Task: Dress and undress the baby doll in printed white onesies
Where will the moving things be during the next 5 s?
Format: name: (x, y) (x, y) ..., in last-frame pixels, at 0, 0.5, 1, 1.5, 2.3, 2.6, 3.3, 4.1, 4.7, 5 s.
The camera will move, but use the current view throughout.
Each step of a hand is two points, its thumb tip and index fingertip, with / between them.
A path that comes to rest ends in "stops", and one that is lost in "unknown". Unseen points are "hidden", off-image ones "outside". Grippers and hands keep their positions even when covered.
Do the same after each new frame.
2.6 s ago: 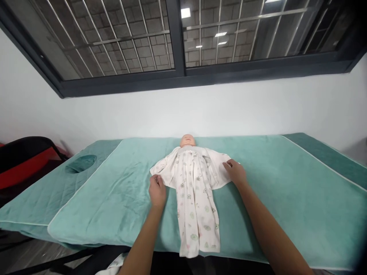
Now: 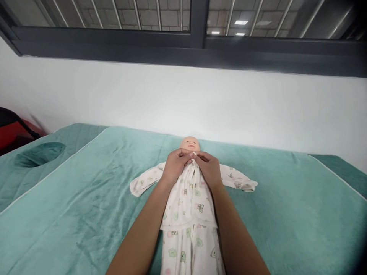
left hand: (194, 154)/(193, 155) (194, 152)/(192, 152) (193, 155)/(192, 151) (193, 157)/(194, 149) (189, 159)/(192, 160) (194, 169)/(194, 173) (196, 167)/(195, 172) (195, 166)/(193, 167) (193, 166)/(194, 162) (194, 165)/(193, 161)
right hand: (196, 156)/(193, 154) (193, 160)/(190, 160) (196, 156)/(194, 154) (193, 159)/(194, 155) (197, 172)/(203, 172) (198, 176)/(203, 178) (202, 170)/(202, 173) (198, 166)/(197, 165) (195, 169)/(198, 165) (196, 166)/(197, 164)

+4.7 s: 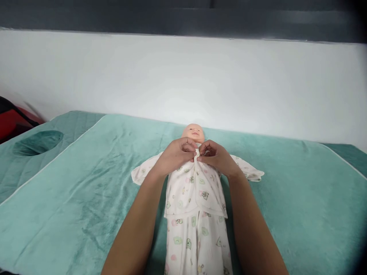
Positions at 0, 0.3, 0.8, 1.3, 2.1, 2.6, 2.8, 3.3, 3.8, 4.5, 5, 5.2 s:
left hand: (197, 155)/(198, 151) (198, 154)/(197, 149) (198, 154)/(196, 151) (195, 175)/(195, 180) (200, 179)/(201, 178) (201, 178)/(201, 177) (200, 178)/(201, 177) (201, 178)/(199, 176) (200, 177)/(198, 177) (200, 178)/(201, 174) (198, 178)/(200, 172) (197, 177)/(199, 172)
right hand: (199, 158)/(202, 153) (200, 155)/(201, 152) (199, 154)/(202, 154) (198, 186)/(205, 187) (202, 175)/(206, 183) (204, 173)/(205, 183) (202, 175)/(203, 178) (205, 174)/(206, 179) (204, 174)/(205, 178) (196, 181)/(206, 172) (197, 184)/(204, 173) (198, 182)/(203, 173)

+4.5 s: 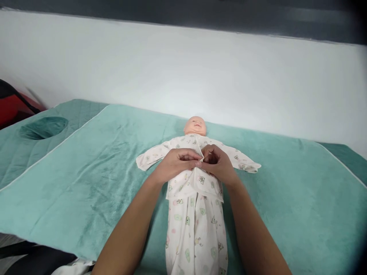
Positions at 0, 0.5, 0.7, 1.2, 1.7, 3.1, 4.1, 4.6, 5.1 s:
white printed baby shirt: (196, 167) (196, 168) (195, 168) (196, 169) (200, 175) (198, 166) (201, 176) (201, 176) (203, 170)
white printed baby pants: (196, 231) (196, 231) (196, 231) (196, 231) (196, 231) (196, 231) (194, 232) (197, 242) (197, 242)
left hand: (202, 163)/(203, 161) (200, 163)/(201, 159) (199, 163)/(200, 159) (198, 158)/(199, 157) (191, 204)/(194, 195) (130, 159)/(132, 148) outside outside (192, 173)/(186, 162)
right hand: (198, 166)/(207, 159) (199, 168)/(205, 160) (199, 167)/(204, 160) (201, 160)/(205, 160) (206, 203)/(204, 196) (265, 164)/(267, 156) outside outside (219, 170)/(215, 164)

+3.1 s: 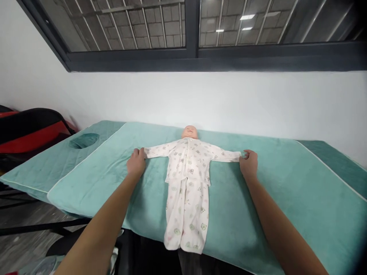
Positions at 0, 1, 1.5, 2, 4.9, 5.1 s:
white printed baby shirt: (189, 159) (189, 162) (189, 162) (189, 157) (205, 152) (205, 152)
white printed baby pants: (188, 212) (188, 208) (204, 190) stops
bundle of white baby clothes with teal prints: (114, 260) (114, 260) (114, 260) (114, 260) (153, 207) (185, 193)
left hand: (143, 157)/(144, 150) (180, 243)/(180, 228) (167, 245)/(172, 237) (183, 160)/(181, 156) (128, 241)/(120, 213) (158, 233)/(157, 201)
right hand: (242, 156)/(244, 151) (198, 243)/(194, 239) (203, 260)/(199, 260) (202, 158)/(201, 156) outside/(162, 200) (182, 232)/(190, 172)

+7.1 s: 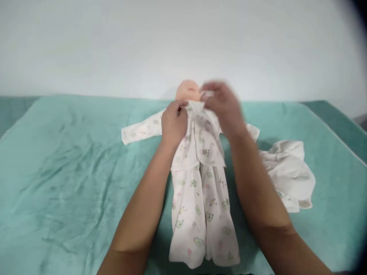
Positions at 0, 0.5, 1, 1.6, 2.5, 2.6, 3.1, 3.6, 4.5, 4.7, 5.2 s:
left hand: (183, 111)/(188, 106) (185, 109)/(189, 107) (190, 111)/(195, 105) (188, 114)/(195, 101) (191, 120)/(199, 115) (191, 119)/(199, 115) (189, 122)/(199, 115) (186, 120)/(195, 116) (188, 133)/(200, 132) (188, 134)/(202, 132) (192, 135)/(205, 131)

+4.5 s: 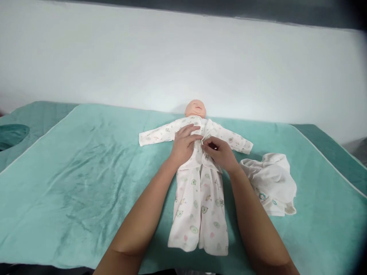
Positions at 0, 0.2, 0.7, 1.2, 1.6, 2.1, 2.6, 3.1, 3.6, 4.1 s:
white printed baby shirt: (198, 145) (199, 146) (201, 145) (203, 142) (220, 137) (223, 139) (171, 148) (168, 151) (171, 155) (169, 154)
left hand: (194, 139)/(203, 139) (193, 140)/(204, 139) (197, 141)/(207, 139) (195, 142)/(204, 140) (159, 127)/(158, 124) (174, 123)/(176, 115) (165, 125)/(168, 126) (161, 126)/(166, 125) (153, 142)/(161, 134) (154, 140)/(152, 135)
right hand: (204, 146)/(205, 149) (206, 145)/(207, 147) (206, 142)/(205, 144) (208, 138)/(208, 140) (246, 137)/(246, 141) (204, 140)/(200, 133) (174, 130)/(169, 129) (168, 135)/(167, 128) (176, 130)/(176, 125) (174, 134)/(170, 125)

